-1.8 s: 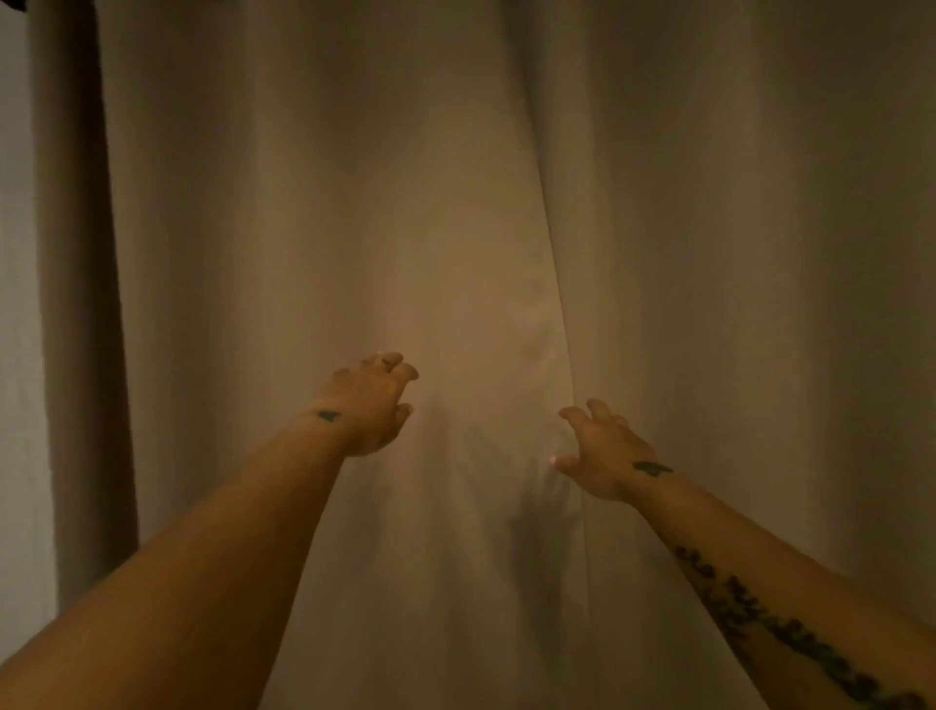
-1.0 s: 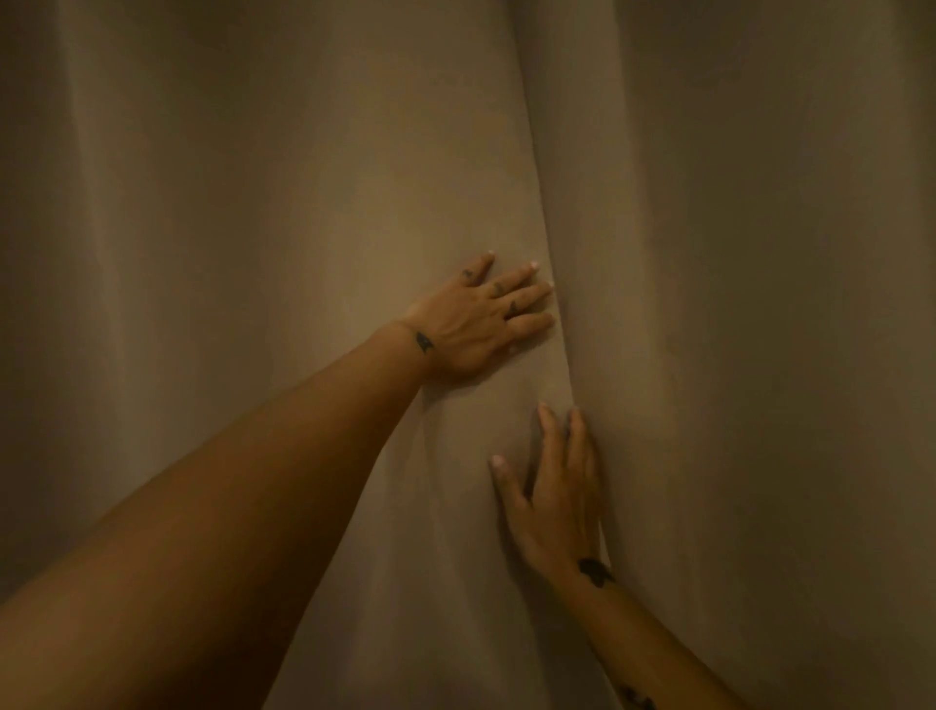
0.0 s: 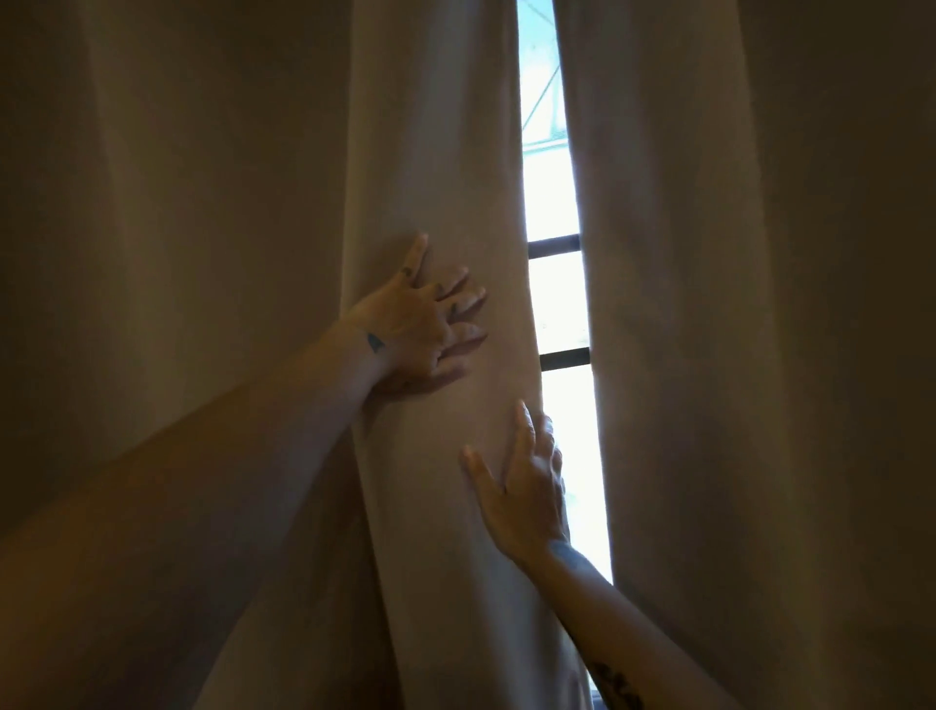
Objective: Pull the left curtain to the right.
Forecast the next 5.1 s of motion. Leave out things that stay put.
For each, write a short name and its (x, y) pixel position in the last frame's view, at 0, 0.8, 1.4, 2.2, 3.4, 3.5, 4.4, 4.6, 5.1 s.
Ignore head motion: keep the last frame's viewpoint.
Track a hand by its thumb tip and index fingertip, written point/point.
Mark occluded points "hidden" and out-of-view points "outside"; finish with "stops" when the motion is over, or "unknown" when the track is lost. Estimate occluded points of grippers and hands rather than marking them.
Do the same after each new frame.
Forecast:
brown curtain panel: (292, 322) (118, 301) (66, 290) outside outside outside outside outside outside
left hand: (477, 360)/(494, 319) (304, 354)/(337, 311) (178, 361)/(212, 317) (18, 377)/(50, 335) outside outside outside outside outside
right hand: (462, 444)/(519, 395) (262, 480)/(366, 398) (185, 474)/(242, 420) (6, 490)/(61, 439) outside outside outside outside outside

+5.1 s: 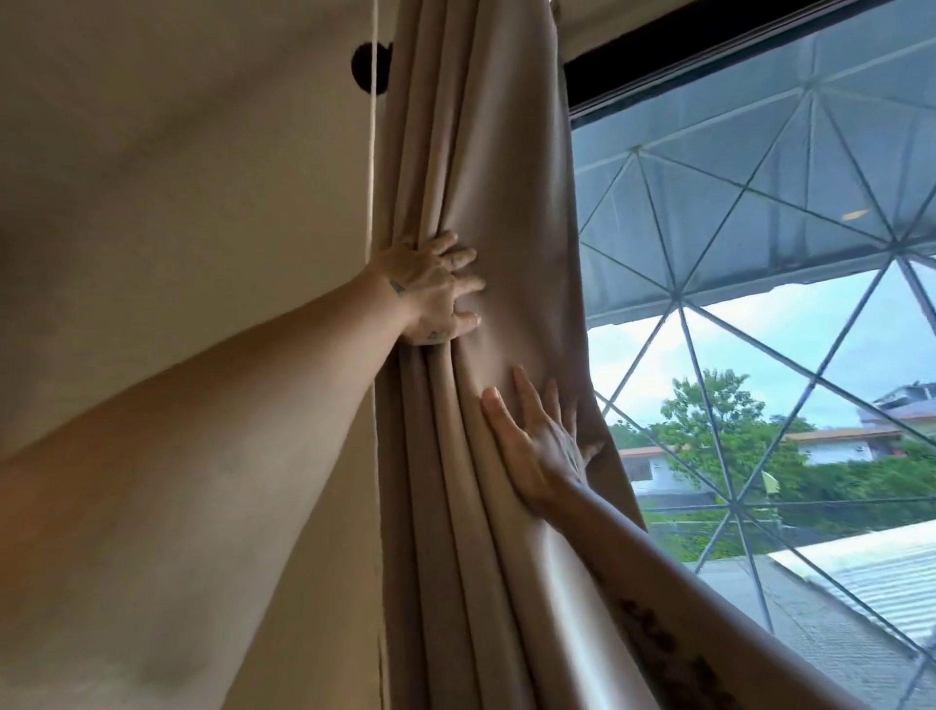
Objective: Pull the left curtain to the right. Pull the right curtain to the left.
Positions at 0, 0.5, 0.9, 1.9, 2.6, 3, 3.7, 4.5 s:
brown curtain panel: (483, 359) (454, 331) (449, 380) (684, 630) hidden hidden hidden hidden
left hand: (482, 314)/(487, 272) (435, 314)/(422, 294) (474, 343)/(476, 293) outside unknown
right hand: (484, 391)/(512, 359) (460, 432)/(492, 384) (466, 464)/(502, 408) outside unknown

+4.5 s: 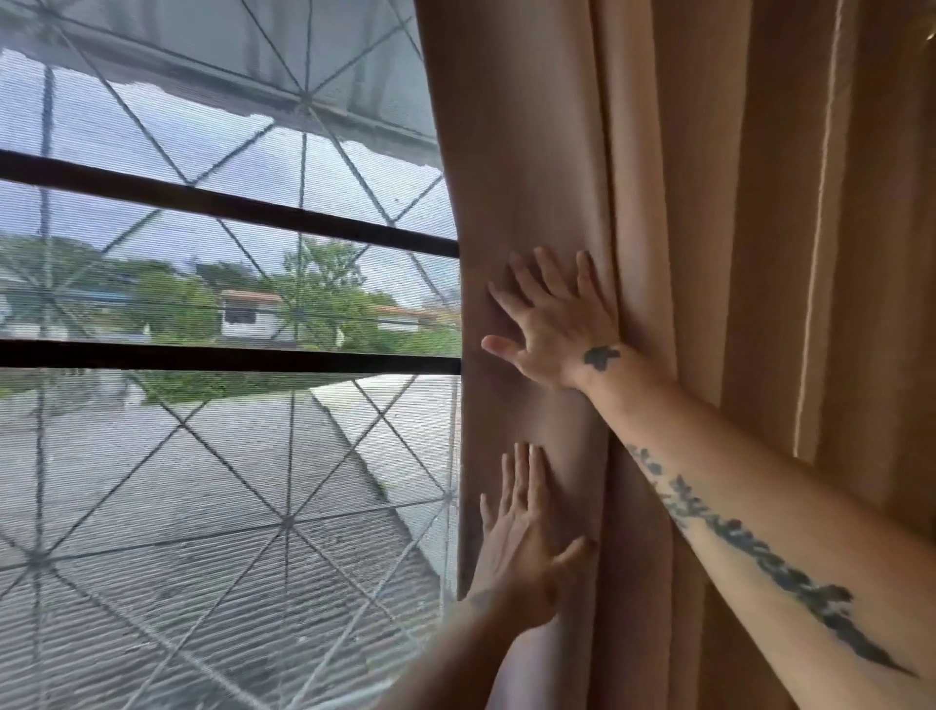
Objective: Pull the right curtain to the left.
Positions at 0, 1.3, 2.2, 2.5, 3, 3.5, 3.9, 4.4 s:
brown curtain panel: (695, 351) (711, 383) (830, 375) (866, 376) (903, 331) (915, 305) (885, 361) outside
left hand: (590, 537)/(531, 438) (629, 495)/(594, 423) (740, 495)/(683, 435) (783, 476)/(717, 442) (784, 452)/(693, 413) (772, 451)/(674, 403) (732, 463)/(657, 413) (754, 524)/(674, 463)
right hand: (482, 334)/(488, 272) (569, 243)/(575, 189) (682, 276)/(695, 228) (698, 292)/(709, 245) (697, 303)/(708, 251) (673, 285)/(684, 223) (663, 318)/(674, 256) (722, 363)/(710, 291)

